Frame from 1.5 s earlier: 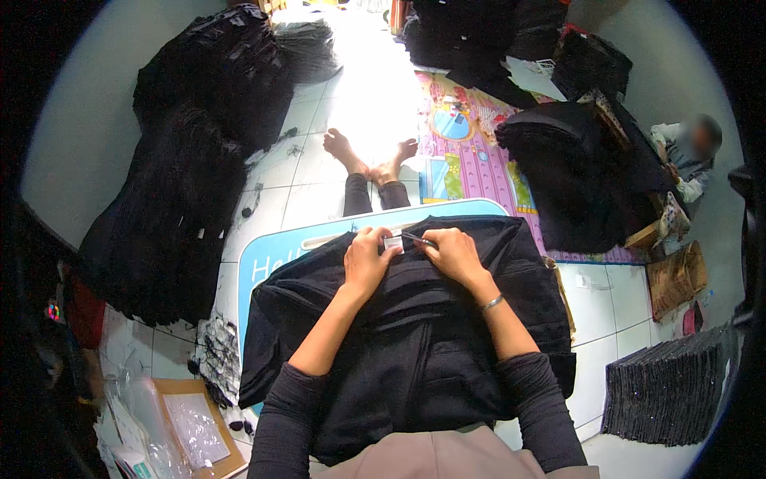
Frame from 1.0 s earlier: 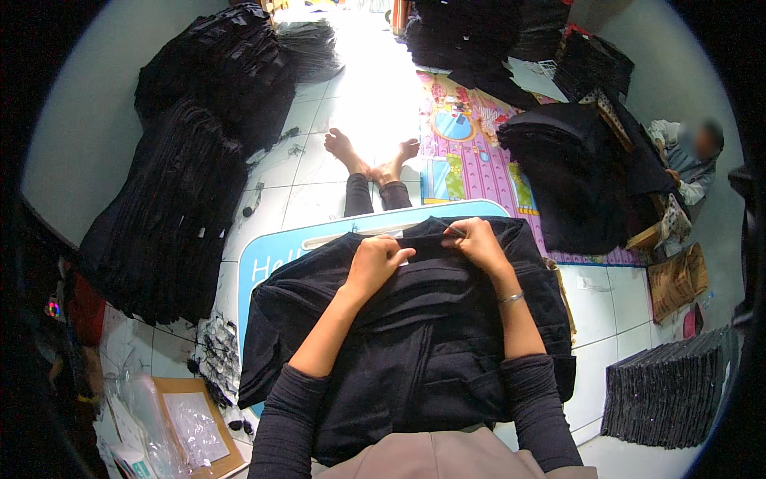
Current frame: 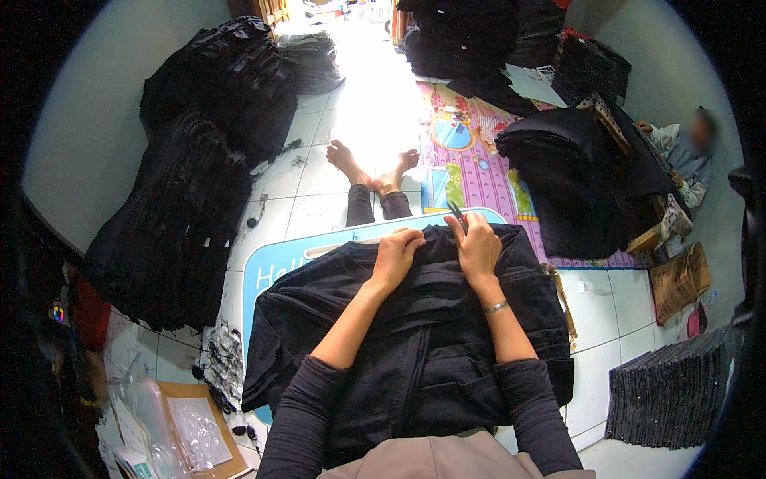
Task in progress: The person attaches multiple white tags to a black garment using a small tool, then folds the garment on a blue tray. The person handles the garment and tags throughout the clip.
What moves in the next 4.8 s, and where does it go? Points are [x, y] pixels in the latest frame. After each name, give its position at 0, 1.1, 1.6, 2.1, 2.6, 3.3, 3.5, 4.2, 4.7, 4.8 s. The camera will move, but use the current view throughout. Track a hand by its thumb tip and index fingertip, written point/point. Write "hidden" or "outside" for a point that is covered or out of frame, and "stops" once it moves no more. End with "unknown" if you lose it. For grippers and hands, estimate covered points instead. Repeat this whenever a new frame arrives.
black shirts: [409, 335] [409, 334] [409, 334] [408, 335] [408, 335] [408, 336] [408, 336] [399, 338] [395, 340] [393, 340]
thread snips: [457, 214] [427, 247] [457, 225] [454, 223] [455, 223] [437, 244] [439, 244] [383, 251] [389, 237] [373, 259]
left hand: [421, 240]/[419, 237] [386, 236]/[390, 229] [429, 251]/[423, 238] [431, 236]/[431, 239] [436, 240]/[433, 237] [423, 235]/[420, 235] [406, 223]/[408, 226] [340, 261]/[336, 248] [333, 258]/[331, 254] [334, 257]/[333, 252]
right hand: [448, 216]/[462, 225] [431, 253]/[439, 246] [446, 234]/[445, 242] [446, 228]/[448, 236] [445, 228]/[444, 233] [431, 245]/[450, 248] [433, 245]/[455, 250] [391, 254]/[391, 243] [383, 248]/[385, 242] [361, 268]/[360, 256]

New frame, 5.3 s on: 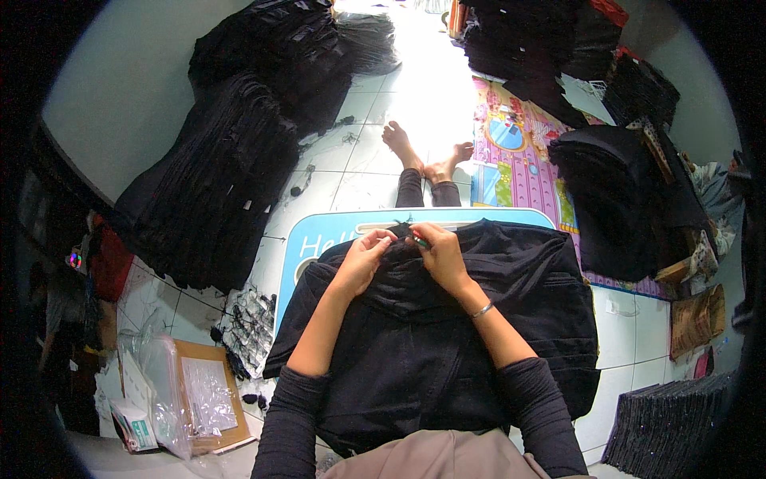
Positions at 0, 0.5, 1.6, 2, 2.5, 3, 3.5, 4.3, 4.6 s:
black shirts: [431, 328] [431, 328] [434, 332] [432, 338] [432, 338] [434, 337] [446, 337] [446, 327] [444, 324]
thread snips: [419, 241] [420, 227] [494, 279] [452, 265] [418, 287] [410, 279] [408, 265] [475, 237] [465, 241]
left hand: [391, 239]/[394, 236] [390, 230]/[389, 231] [390, 252]/[386, 238] [394, 305]/[379, 314] [394, 304]/[383, 328] [323, 249]/[330, 266] [335, 234]/[335, 218] [468, 256]/[460, 259] [445, 241]/[437, 233]
right hand: [414, 243]/[411, 230] [414, 231]/[431, 241] [507, 280]/[505, 275] [435, 269]/[452, 268] [407, 294]/[427, 285] [405, 289]/[428, 285] [408, 270]/[426, 274] [477, 239]/[474, 233] [468, 242]/[478, 245]

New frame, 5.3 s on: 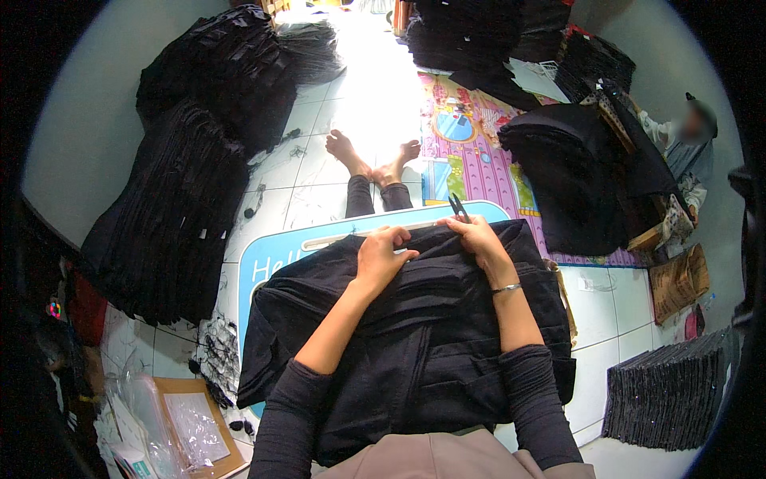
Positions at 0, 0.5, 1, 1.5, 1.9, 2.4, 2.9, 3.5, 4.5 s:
thread snips: [460, 210] [459, 208] [457, 209] [453, 220] [435, 237] [419, 228] [386, 243] [375, 237] [358, 258]
left hand: [414, 253]/[406, 237] [435, 236]/[439, 228] [439, 235]/[439, 225] [421, 223]/[421, 225] [423, 227]/[421, 227] [217, 271]/[198, 244] [349, 253]/[341, 239] [340, 245]/[334, 240] [339, 239]/[347, 240]
right hand: [445, 218]/[438, 223] [447, 218]/[438, 219] [444, 220]/[438, 220] [443, 220]/[464, 225] [430, 240]/[448, 240] [408, 235]/[429, 236] [385, 248]/[393, 236] [364, 247]/[368, 241] [356, 258]/[377, 260]

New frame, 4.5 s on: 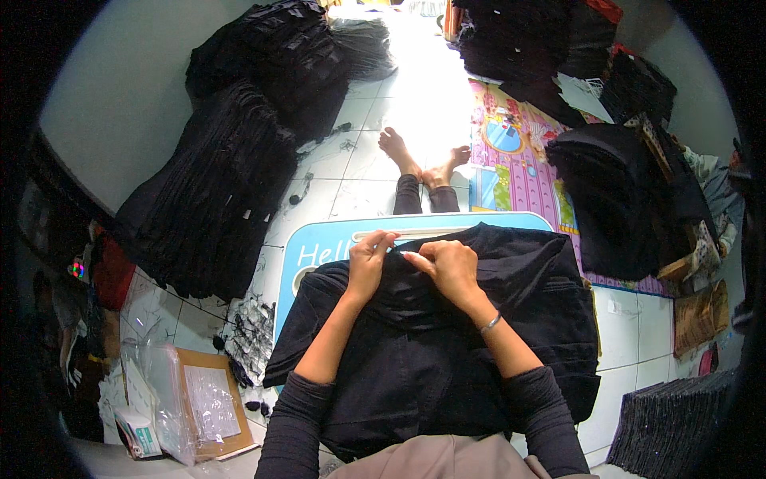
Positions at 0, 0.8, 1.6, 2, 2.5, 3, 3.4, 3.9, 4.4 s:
black shirts: [431, 334] [435, 350] [428, 355] [429, 355] [439, 355] [435, 355] [441, 354] [444, 348] [441, 341]
thread snips: [407, 254] [502, 299] [419, 301] [416, 298] [404, 293] [403, 294] [423, 262] [530, 300] [519, 317]
left hand: [390, 233]/[397, 236] [377, 277]/[375, 264] [390, 314]/[387, 333] [392, 313]/[385, 333] [373, 307]/[359, 325] [362, 304]/[354, 321] [253, 272]/[240, 251] [379, 305]/[388, 278] [378, 342]/[375, 338]
right hand: [405, 254]/[424, 258] [514, 297]/[509, 288] [406, 308]/[428, 298] [406, 304]/[430, 297] [400, 298]/[422, 295] [398, 299]/[420, 294] [427, 272]/[441, 268] [521, 300]/[527, 283] [519, 320]/[502, 307]

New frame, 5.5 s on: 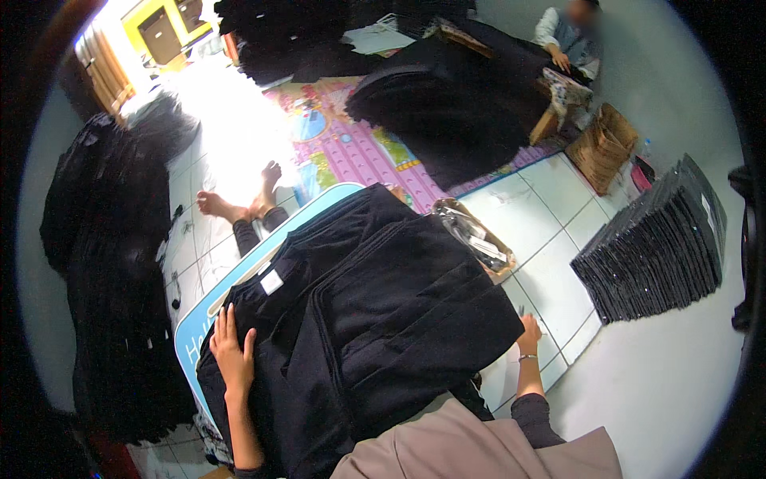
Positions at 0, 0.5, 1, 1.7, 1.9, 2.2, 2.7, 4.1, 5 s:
bunch of white hang tags: [485, 249] [485, 249] [476, 242] [488, 205] [412, 246] [371, 285] [379, 283] [316, 271] [310, 297]
left hand: [252, 331]/[228, 307] [242, 337]/[220, 314] [245, 338]/[222, 316] [237, 333]/[219, 315] [263, 319]/[256, 303] [380, 331]/[369, 293] [381, 306]/[353, 269] [315, 282]/[304, 276] [308, 301]/[307, 292]
right hand: [522, 315]/[524, 316] [476, 264]/[469, 260] [480, 235]/[483, 236] [499, 213]/[505, 209] [454, 241]/[451, 236] [444, 195]/[443, 196] [441, 218]/[442, 216] [414, 217]/[405, 208] [443, 168]/[444, 169]

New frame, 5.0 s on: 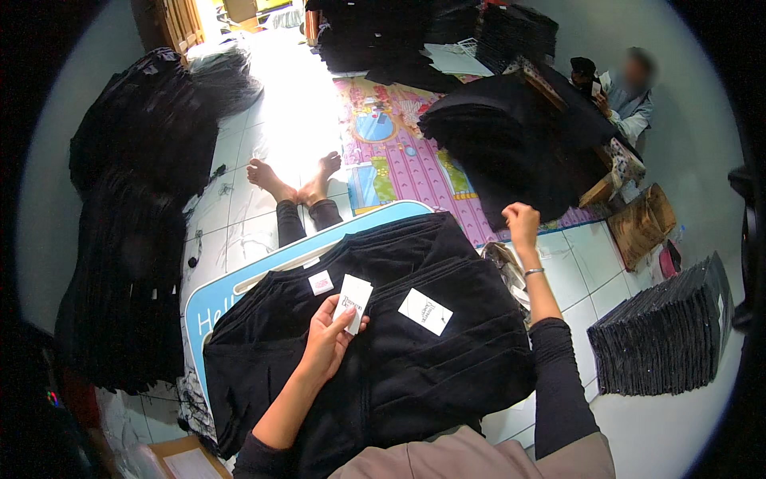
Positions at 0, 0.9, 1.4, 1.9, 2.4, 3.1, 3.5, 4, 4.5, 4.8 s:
bunch of white hang tags: [352, 303] [332, 313] [340, 313] [330, 314] [386, 367] [333, 319] [329, 317] [341, 328] [338, 324] [345, 325]
white hang tag: hidden hidden hidden hidden hidden hidden hidden [351, 346] [395, 364] [395, 364]
thin black tag strings: [503, 224] [419, 274] [410, 271] [335, 300] [373, 269] [335, 306] [334, 306] [341, 309] [339, 309] [344, 299]
left hand: [352, 308]/[350, 297] [340, 323]/[330, 299] [348, 323]/[334, 297] [341, 321]/[321, 293] [372, 351]/[375, 346] [339, 325]/[321, 291] [334, 323]/[321, 291] [352, 335]/[344, 310] [339, 324]/[328, 294] [349, 328]/[322, 287]
right hand: [503, 211]/[504, 212] [421, 255]/[430, 253] [406, 257]/[405, 248] [341, 307]/[339, 298] [372, 265]/[372, 260] [339, 313]/[341, 303] [337, 314]/[336, 302] [343, 311]/[346, 300] [344, 312]/[345, 309] [337, 305]/[345, 301]

